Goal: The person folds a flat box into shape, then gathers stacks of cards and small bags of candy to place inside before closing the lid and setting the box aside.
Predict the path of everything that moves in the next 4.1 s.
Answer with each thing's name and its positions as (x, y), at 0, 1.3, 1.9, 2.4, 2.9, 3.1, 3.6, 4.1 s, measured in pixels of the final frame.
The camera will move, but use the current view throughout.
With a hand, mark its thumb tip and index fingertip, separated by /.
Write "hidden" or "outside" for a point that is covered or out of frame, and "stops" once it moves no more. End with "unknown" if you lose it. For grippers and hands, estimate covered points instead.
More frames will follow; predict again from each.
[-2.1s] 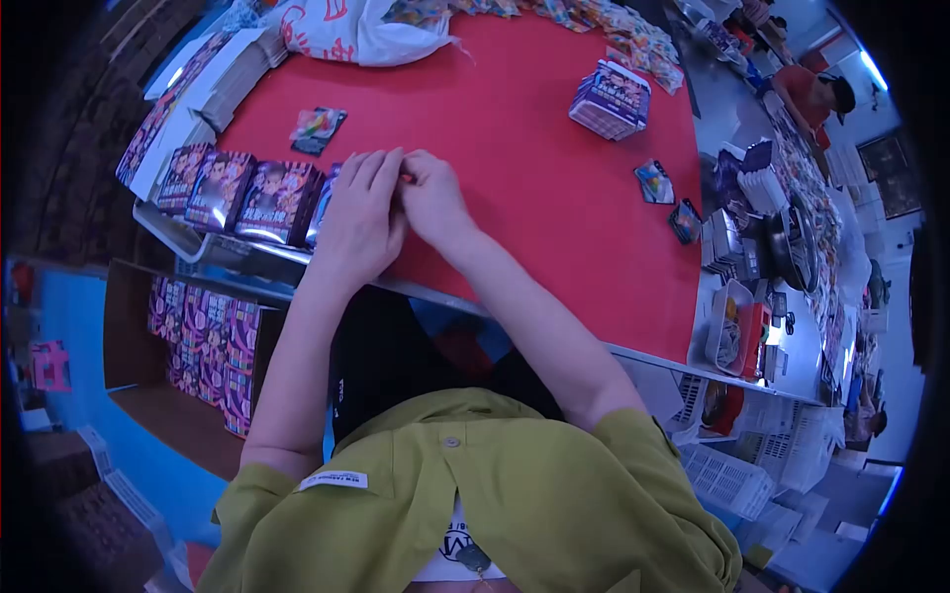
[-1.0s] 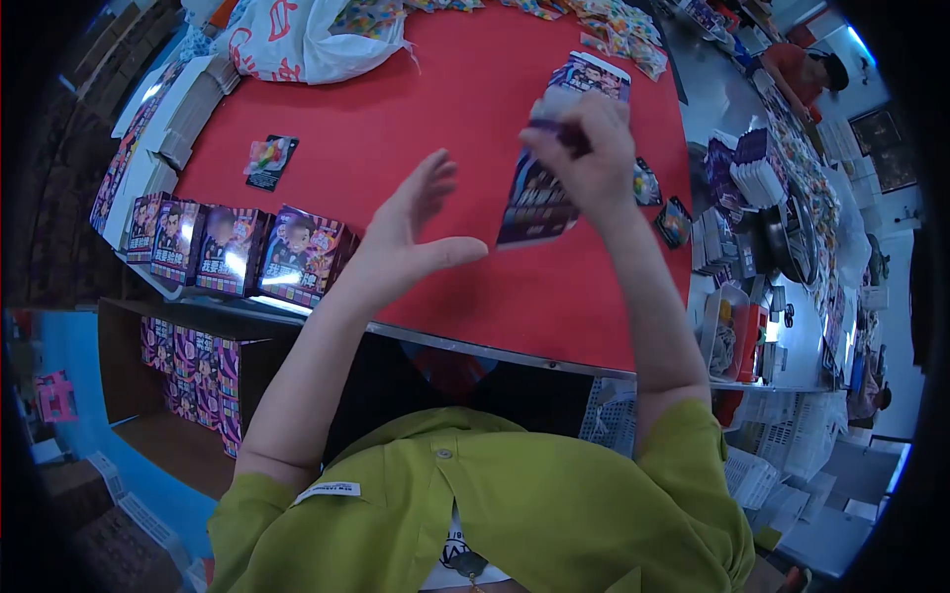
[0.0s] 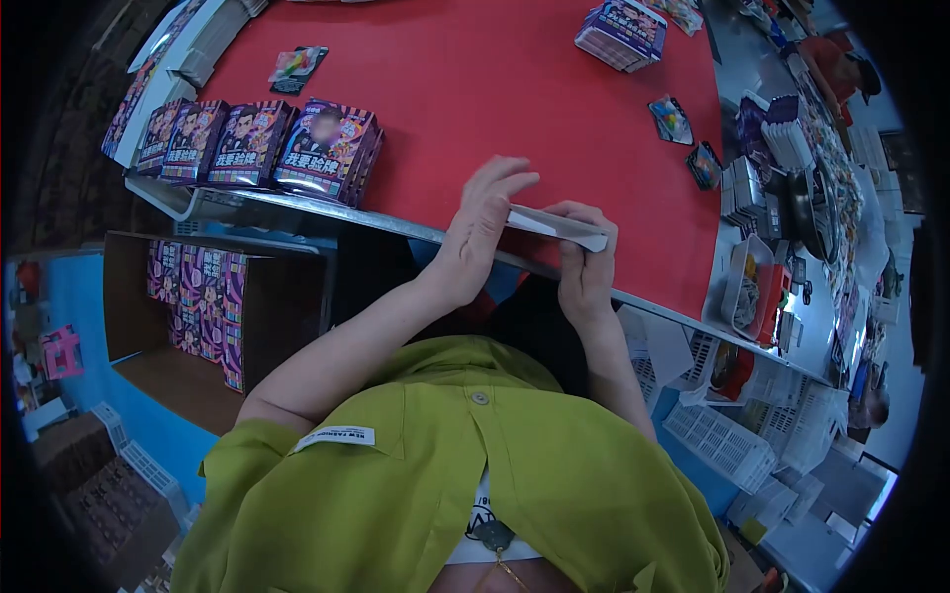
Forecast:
purple printed box: (554, 230) (518, 221) (522, 216) (580, 168) (565, 148) (553, 170) (565, 198) (515, 180)
black cards with candy bag: (671, 120) (671, 120) (671, 120) (671, 120) (595, 159) (563, 206) (584, 227) (577, 228)
left hand: (515, 208)/(521, 166) (517, 217)/(528, 198) (500, 213)/(506, 163) (553, 161)/(572, 162) (543, 157)/(551, 153) (533, 173)/(540, 168) (552, 193)/(563, 188) (509, 184)/(519, 162)
right hand: (553, 240)/(564, 218) (555, 224)/(553, 206) (548, 233)/(558, 215) (650, 169)/(673, 138) (600, 165)/(620, 139) (559, 227)/(577, 183) (588, 221)/(611, 203) (589, 230)/(603, 202)

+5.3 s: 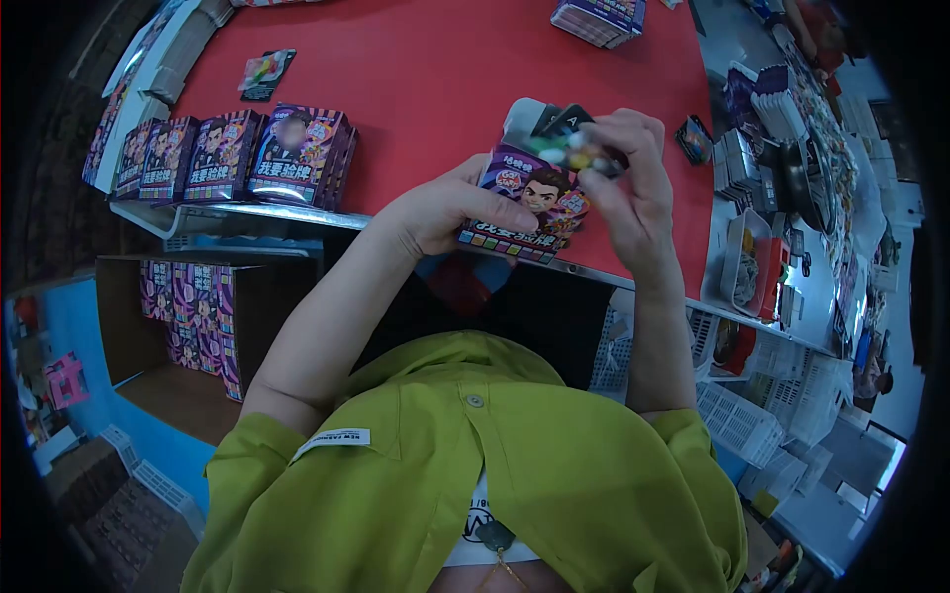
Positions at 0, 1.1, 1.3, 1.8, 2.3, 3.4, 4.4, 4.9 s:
purple printed box: (527, 200) (525, 188) (525, 189) (527, 210) (522, 225) (507, 203) (388, 166) (386, 173)
purple printed box: (606, 10) (606, 10) (606, 10) (606, 10) (606, 10) (606, 10) (592, 4) (567, 64)
black cards with candy bag: (568, 144) (541, 166) (529, 180) hidden hidden hidden hidden hidden
left hand: (530, 226)/(554, 184) (520, 233)/(541, 192) (522, 238)/(543, 188) (495, 177)/(513, 169) (502, 213)/(520, 194) (492, 185)/(510, 147) (427, 164)/(418, 146) (507, 132)/(460, 48)
right hand: (580, 168)/(585, 137) (570, 194)/(561, 170) (557, 202)/(552, 182) (571, 231)/(579, 196) (563, 220)/(557, 196) (527, 170)/(530, 154) outside (556, 23)/(583, 1)

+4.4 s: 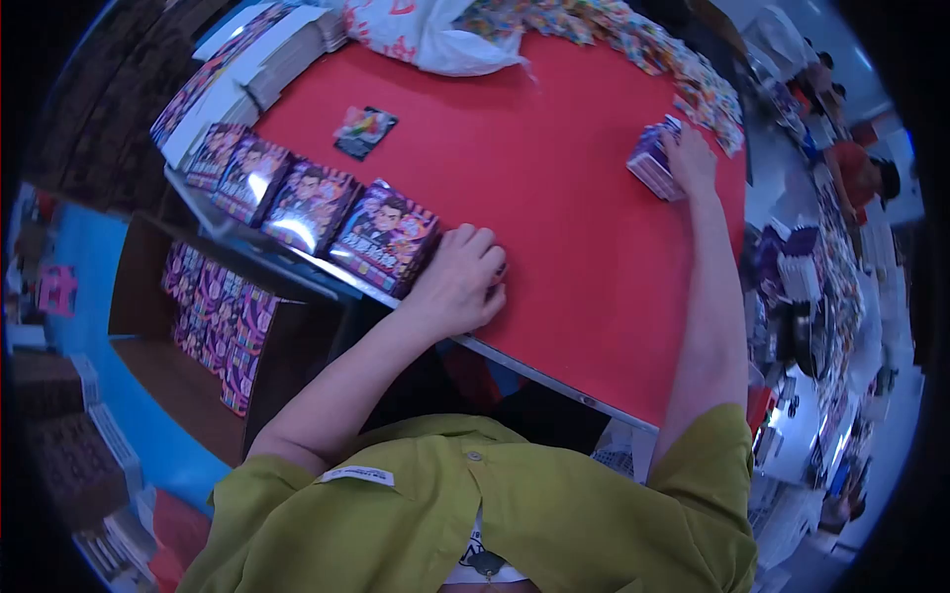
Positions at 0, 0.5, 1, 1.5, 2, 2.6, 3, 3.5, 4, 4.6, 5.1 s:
purple printed box: (665, 151) (637, 239) (582, 361) (585, 353) (546, 377) (576, 313) (539, 270) stops
steel bowl: hidden hidden (773, 95) (773, 95) (773, 95) (773, 95) (773, 95) (773, 95) (779, 91) (781, 100) (791, 159)
stack of flat purple boxes: hidden hidden (780, 97) (780, 97) (780, 97) (780, 97) (780, 97) (780, 97) (780, 97) (783, 108) (787, 150)
left hand: (495, 286)/(493, 269) (577, 295)/(557, 199) (578, 382)/(604, 351) (596, 336)/(598, 288) (572, 337)/(578, 317) (588, 244)/(592, 220) (593, 108)/(603, 98) (648, 116)/(651, 100) stops
right hand: (663, 131)/(681, 127) (643, 206)/(670, 190) (604, 359)/(647, 329) (636, 374)/(643, 351) (609, 380)/(611, 374) (603, 371)/(609, 347) (755, 156)/(760, 145) (774, 137)/(776, 133) (765, 111)/(773, 97) (764, 112)/(764, 113) (777, 134)/(799, 136)

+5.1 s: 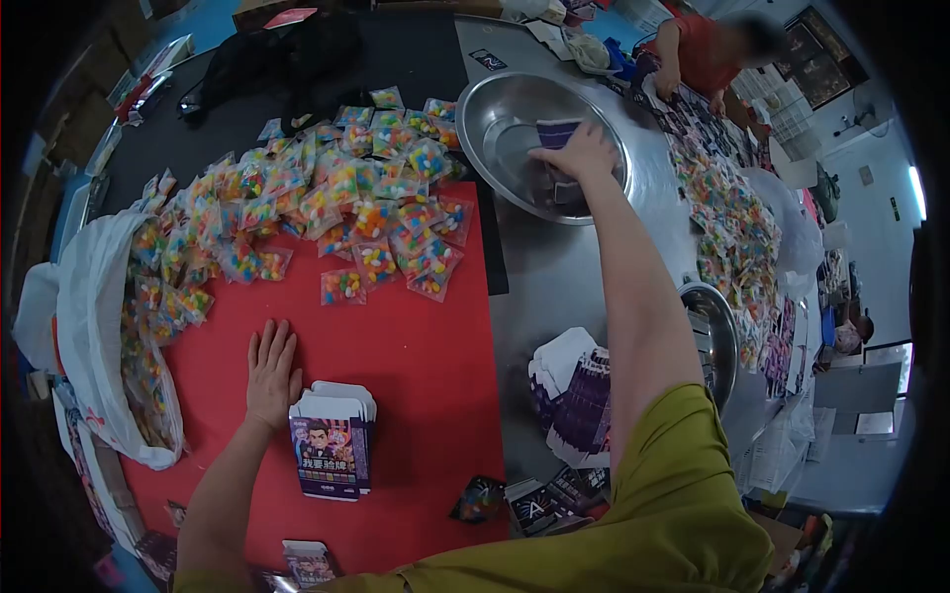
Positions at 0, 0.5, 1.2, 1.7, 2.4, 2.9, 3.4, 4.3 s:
purple printed box: (309, 563) (309, 563) (309, 563) (309, 563) (315, 567) outside outside outside
stack of flat purple boxes: (564, 156) (591, 153) (492, 428) (479, 438) (491, 452) stops
left hand: (294, 373)/(290, 337) (293, 367)/(291, 333) (294, 364)/(292, 335) (292, 359)/(278, 325) (273, 591)/(230, 560) outside outside outside
right hand: (534, 147)/(581, 114) (599, 157)/(611, 131) (486, 459)/(538, 411) (457, 457)/(484, 441) (315, 572)/(305, 553) outside outside outside

